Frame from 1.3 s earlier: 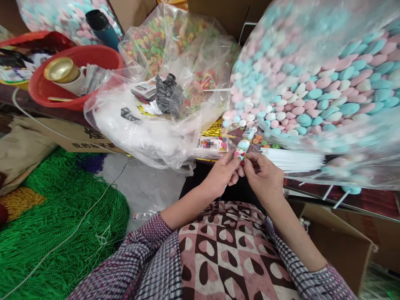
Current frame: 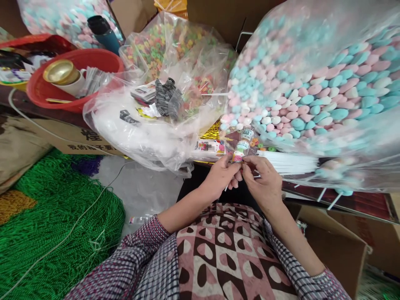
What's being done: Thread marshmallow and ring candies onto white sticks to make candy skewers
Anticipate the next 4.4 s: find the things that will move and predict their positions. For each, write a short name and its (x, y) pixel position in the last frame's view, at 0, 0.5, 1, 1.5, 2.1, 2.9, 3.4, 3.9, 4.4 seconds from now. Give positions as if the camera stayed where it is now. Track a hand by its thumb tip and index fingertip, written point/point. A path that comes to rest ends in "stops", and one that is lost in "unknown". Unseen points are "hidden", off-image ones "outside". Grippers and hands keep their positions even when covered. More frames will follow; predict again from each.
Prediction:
candy skewer in printed wrapper: (242, 146) (245, 147) (241, 150) (243, 145) (231, 135) (234, 134) (236, 138) (250, 159) (249, 158)
left hand: (243, 163)/(240, 162) (242, 171)/(244, 165) (239, 171)/(244, 156) (237, 163)/(238, 154) (233, 154)/(236, 160) (237, 137)/(234, 134) (249, 149)/(243, 159) (255, 175)/(249, 185) (247, 172)/(240, 185)
right hand: (246, 164)/(242, 159) (243, 164)/(241, 157) (245, 162)/(243, 165) (234, 173)/(234, 178) (228, 168)/(225, 173) (239, 167)/(235, 174) (235, 171)/(230, 179) (257, 159)/(242, 155) (246, 161)/(242, 154)

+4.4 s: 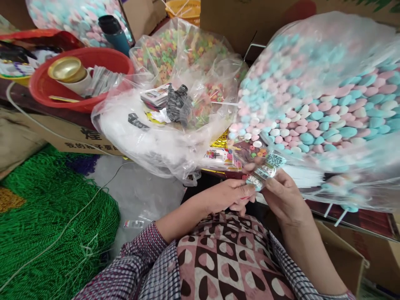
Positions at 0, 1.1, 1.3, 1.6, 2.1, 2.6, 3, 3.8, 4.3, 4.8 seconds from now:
candy skewer in printed wrapper: (262, 172) (200, 134) (200, 134) (207, 137) (234, 141) (236, 144) (244, 149) (246, 152) (241, 145) (246, 149)
gold twist tie: hidden hidden (225, 140) (233, 140) (242, 158) (233, 159) (239, 166) (242, 167) (236, 161) (239, 164)
left hand: (261, 186)/(252, 199) (203, 146)/(205, 157) (202, 146)/(206, 157) (211, 147)/(214, 158) (237, 158)/(232, 165) (236, 159)/(231, 168) (237, 167)/(237, 174) (242, 166)/(241, 177) (238, 160)/(232, 170) (240, 164)/(234, 173)
right hand: (260, 175)/(254, 167) (223, 138)/(221, 143) (229, 139)/(227, 143) (239, 143)/(242, 150) (240, 160)/(241, 165) (240, 161)/(238, 163) (239, 163)/(241, 171) (243, 163)/(243, 170) (240, 163)/(238, 165) (243, 166)/(240, 171)

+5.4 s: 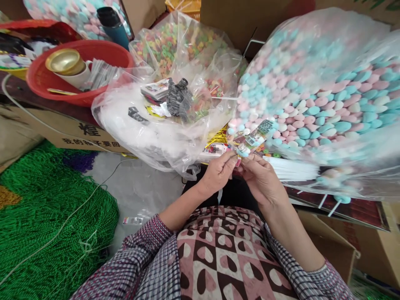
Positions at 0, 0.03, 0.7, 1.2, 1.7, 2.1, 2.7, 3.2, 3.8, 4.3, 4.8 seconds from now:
candy skewer in printed wrapper: (252, 140) (253, 140) (252, 145) (247, 148) (239, 177) (234, 151) (233, 144) (239, 145) (242, 164) (251, 181) (338, 248)
gold twist tie: (239, 157) (240, 157) (268, 133) (255, 147) (242, 157) (243, 157) (232, 162) hidden hidden hidden hidden
left hand: (236, 158)/(243, 158) (237, 158)/(244, 158) (230, 149)/(235, 162) (249, 154)/(230, 180) (231, 169)/(246, 168) (233, 145)/(236, 172) (241, 151)/(237, 157) (240, 158)/(240, 150) (247, 173)/(249, 157) (262, 188)/(263, 180) (264, 185)/(262, 176)
right hand: (241, 158)/(246, 164) (242, 158)/(246, 164) (272, 139)/(270, 144) (254, 154)/(254, 159) (248, 153)/(246, 158) (242, 157)/(243, 161) (234, 161)/(231, 163) (232, 165)/(230, 165) (236, 170)/(232, 169) (250, 191)/(246, 192) (328, 252)/(322, 252)

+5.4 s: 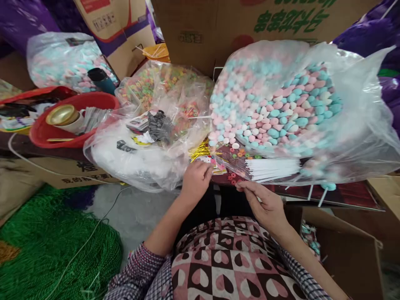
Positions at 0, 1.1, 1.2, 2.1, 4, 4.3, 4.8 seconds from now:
clear printed candy wrapper: (214, 167) (229, 169) (237, 177) (261, 192) (247, 176) (248, 182) (258, 193)
blue marshmallow and ring candy skewer: (329, 185) (329, 185) (329, 185) (329, 185) (359, 191) (298, 191) (282, 176)
left hand: (212, 168)/(215, 169) (234, 179)/(235, 177) (237, 182)/(235, 171) (256, 189)/(249, 194) (244, 172)/(243, 177) (245, 178)/(244, 183) (251, 188)/(251, 191)
right hand: (246, 190)/(237, 186) (238, 175)/(230, 172) (246, 179)/(237, 181) (275, 184)/(272, 201) (381, 215)/(371, 216) (329, 208)/(325, 211) (301, 196)/(290, 192)

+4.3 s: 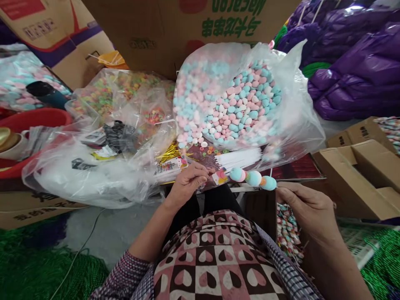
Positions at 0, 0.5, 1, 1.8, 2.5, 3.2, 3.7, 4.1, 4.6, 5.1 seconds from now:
clear printed candy wrapper: (211, 179) (221, 187) (218, 185) (213, 183) (212, 182) (213, 183) (207, 182) (209, 184) (209, 187) (209, 187)
blue marshmallow and ring candy skewer: (253, 178) (237, 168) (232, 162) (244, 151) (232, 156) (218, 166) (233, 151) (215, 159) (215, 160) (215, 163)
left hand: (207, 176)/(208, 181) (214, 185)/(216, 187) (211, 182)/(211, 187) (207, 179)/(207, 184) (206, 180)/(207, 184) (208, 180)/(208, 183) (200, 180)/(203, 181) (202, 183)/(203, 181) stops
right hand: (276, 189)/(274, 191) (252, 183)/(246, 181) (247, 181)/(240, 179) (249, 177)/(244, 178) (241, 178)/(236, 178) (230, 182)/(227, 187) (228, 179)/(231, 179) (220, 176)/(225, 185) (218, 179)/(227, 187) (219, 182)/(225, 189)

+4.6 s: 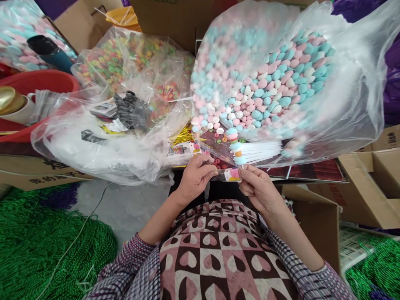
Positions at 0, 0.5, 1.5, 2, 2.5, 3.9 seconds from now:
clear printed candy wrapper: (224, 175) (224, 176) (222, 180) (222, 181) (224, 189) (205, 166)
blue marshmallow and ring candy skewer: (236, 148) (235, 150) (231, 155) (232, 155) (224, 159) (241, 172)
left hand: (216, 172)/(218, 171) (216, 172)/(216, 171) (215, 176)/(216, 176) (214, 177)/(215, 178) (218, 182)/(218, 182) (197, 161)/(199, 163)
right hand: (237, 168)/(243, 177) (238, 172)/(242, 180) (233, 178)/(238, 184) (235, 178)/(240, 185) (223, 188)/(227, 183) (256, 185)/(264, 199)

